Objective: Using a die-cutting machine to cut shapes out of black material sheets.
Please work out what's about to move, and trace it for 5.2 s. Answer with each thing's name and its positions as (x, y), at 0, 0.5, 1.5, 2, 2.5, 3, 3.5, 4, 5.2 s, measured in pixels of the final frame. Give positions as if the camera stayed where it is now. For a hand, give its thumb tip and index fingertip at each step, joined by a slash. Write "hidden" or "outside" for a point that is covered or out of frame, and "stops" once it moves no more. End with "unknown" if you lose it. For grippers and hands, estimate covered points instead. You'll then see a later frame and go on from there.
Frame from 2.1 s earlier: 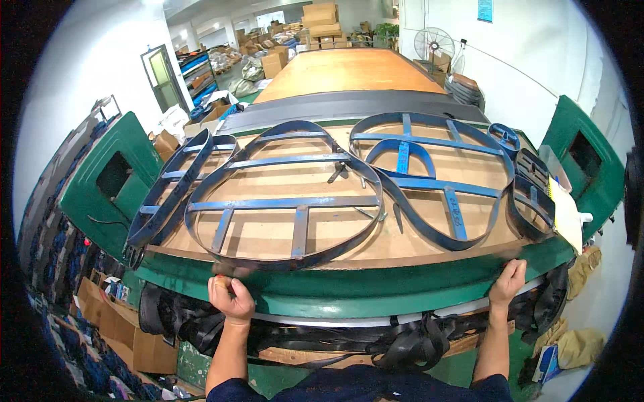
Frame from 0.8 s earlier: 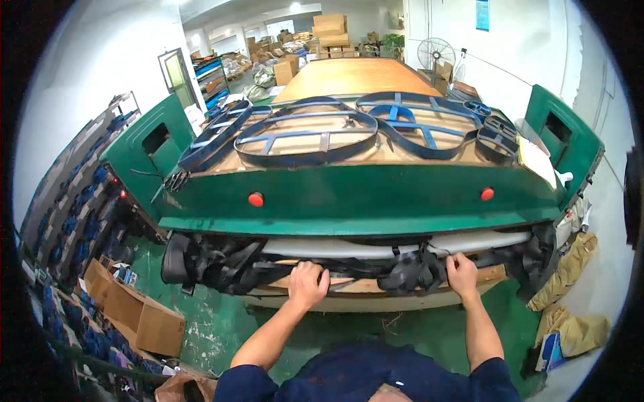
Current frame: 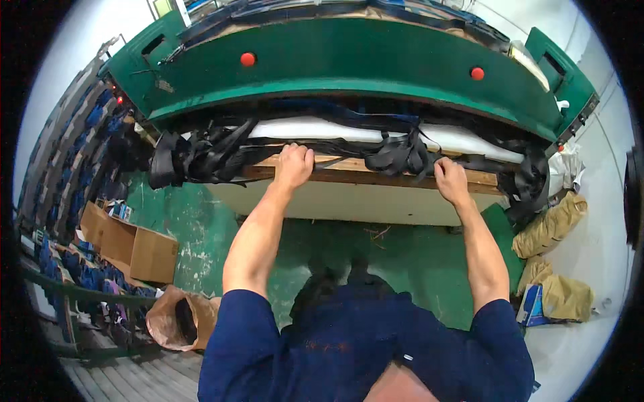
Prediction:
large blue cutting die with crossbars: (347, 109) (347, 109) (326, 174) (327, 169) (310, 129) outside outside outside hidden
narrow oval blue cutting die: (213, 22) (213, 22) (213, 22) (213, 22) (213, 22) (213, 22) (213, 22) (223, 12) (176, 92)
sliding cutting board with black sheets: (357, 144) (340, 180) (290, 204) stops
left hand: (311, 152)/(305, 158) (308, 215)/(303, 217) (283, 214)/(277, 210) (279, 212)/(274, 204) (254, 229)/(257, 220) (277, 12)/(276, 2) (285, 7)/outside (220, 12)/(216, 8) (143, 99)/(143, 82)
right hand: (437, 167)/(438, 168) (450, 216)/(451, 219) (371, 207)/(388, 201) (380, 200)/(391, 204) (386, 189)/(400, 193) (386, 0)/(401, 9) (374, 1)/(389, 5) outside (396, 181)/(392, 168)

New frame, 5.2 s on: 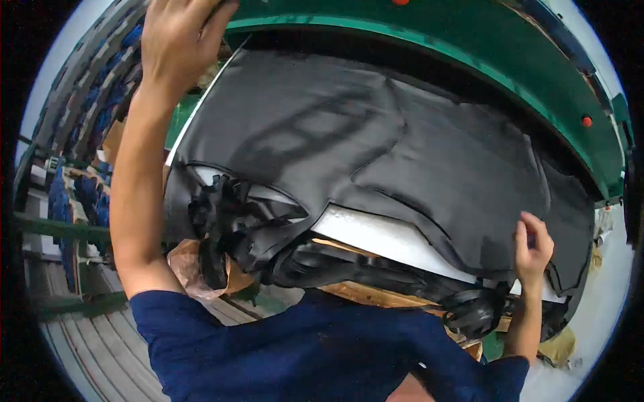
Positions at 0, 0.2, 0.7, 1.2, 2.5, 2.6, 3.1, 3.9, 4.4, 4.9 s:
narrow oval blue cutting die: (292, 9) (275, 35) (273, 131) (270, 151) (279, 151) (279, 151) (282, 149) (282, 142) (290, 140) (288, 137)
left hand: (225, 5)/outside (200, 115)/(212, 99) (205, 148)/(216, 143) (217, 159)/(224, 146) (218, 157)/(218, 114) (218, 157)/(219, 114) (220, 155)/(220, 112) (220, 151)/(219, 110) stops
right hand: (519, 224)/(523, 212) (494, 184)/(516, 145) (353, 161)/(381, 105) (330, 180)/(356, 145) (370, 156)/(373, 145) (370, 155)/(372, 144) (370, 153)/(372, 143) (378, 140)/(379, 132) (374, 144)/(381, 133) (384, 139)/(390, 129)

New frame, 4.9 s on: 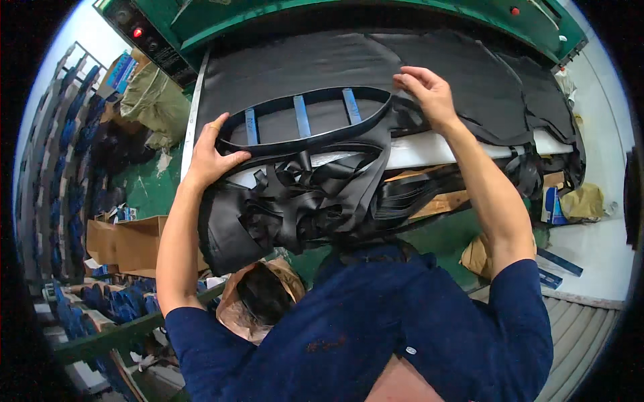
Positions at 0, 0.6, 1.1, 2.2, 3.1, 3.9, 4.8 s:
sliding cutting board with black sheets: (397, 121) (397, 121) (402, 135) (392, 103) (418, 105) (454, 95) (454, 95)
left hand: (245, 156)/(226, 112) (426, 194)/(423, 177) (442, 193)/(441, 184) (416, 124)/(412, 123) (406, 120)/(400, 124) (340, 18)/(334, 27) outside
right hand: (404, 78)/(400, 71) (551, 164)/(550, 158) (540, 178)/(536, 172) (516, 125)/(511, 122) (505, 127)/(504, 123) (532, 63)/(529, 68) outside

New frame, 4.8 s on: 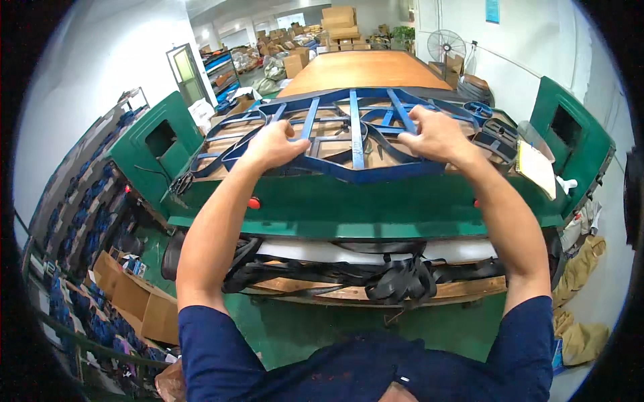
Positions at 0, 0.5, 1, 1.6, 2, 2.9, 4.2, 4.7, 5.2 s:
large blue cutting die with crossbars: (347, 133) (341, 130) (350, 123) (337, 116) stops
narrow oval blue cutting die: (228, 235) (228, 235) (228, 235) (228, 235) (228, 235) (228, 235) (228, 235) (235, 253) (233, 257)
sliding cutting board with black sheets: (362, 263) (362, 263) (362, 263) (362, 263) (325, 261) (330, 243) (297, 262) stops
left hand: (306, 144)/(288, 137) (305, 141)/(293, 130) (318, 129)/(309, 127) (307, 230)/(303, 228) (311, 280)/(307, 282) (333, 285)/(324, 278) (242, 279)/(239, 265) (201, 262)/(199, 237) (202, 263)/(197, 238)
right hand: (404, 136)/(415, 119) (415, 129)/(409, 115) (419, 119)/(416, 104) (445, 174)/(444, 171) (356, 296)/(353, 283) (368, 292)/(370, 275) (339, 303)/(342, 277) (211, 250)/(221, 243) (219, 252)/(225, 247)

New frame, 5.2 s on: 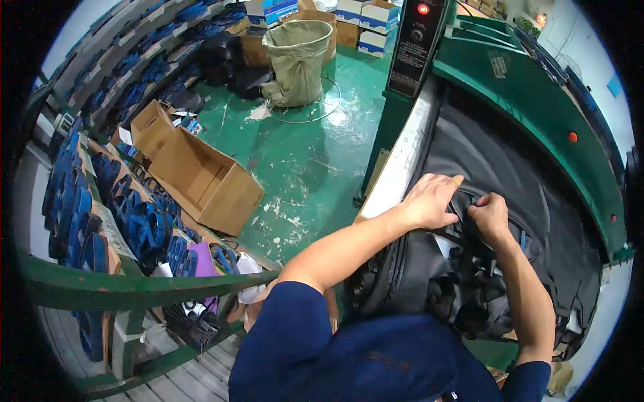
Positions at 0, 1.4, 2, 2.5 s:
narrow oval blue cutting die: (490, 226) (484, 243) (486, 244) (552, 214)
left hand: (454, 219)/(459, 177) (442, 234)/(457, 195) (435, 234)/(446, 193) (495, 254)/(523, 221)
right hand: (473, 209)/(481, 206) (509, 263)/(517, 263) (482, 249)/(493, 235) (562, 211)/(569, 189)

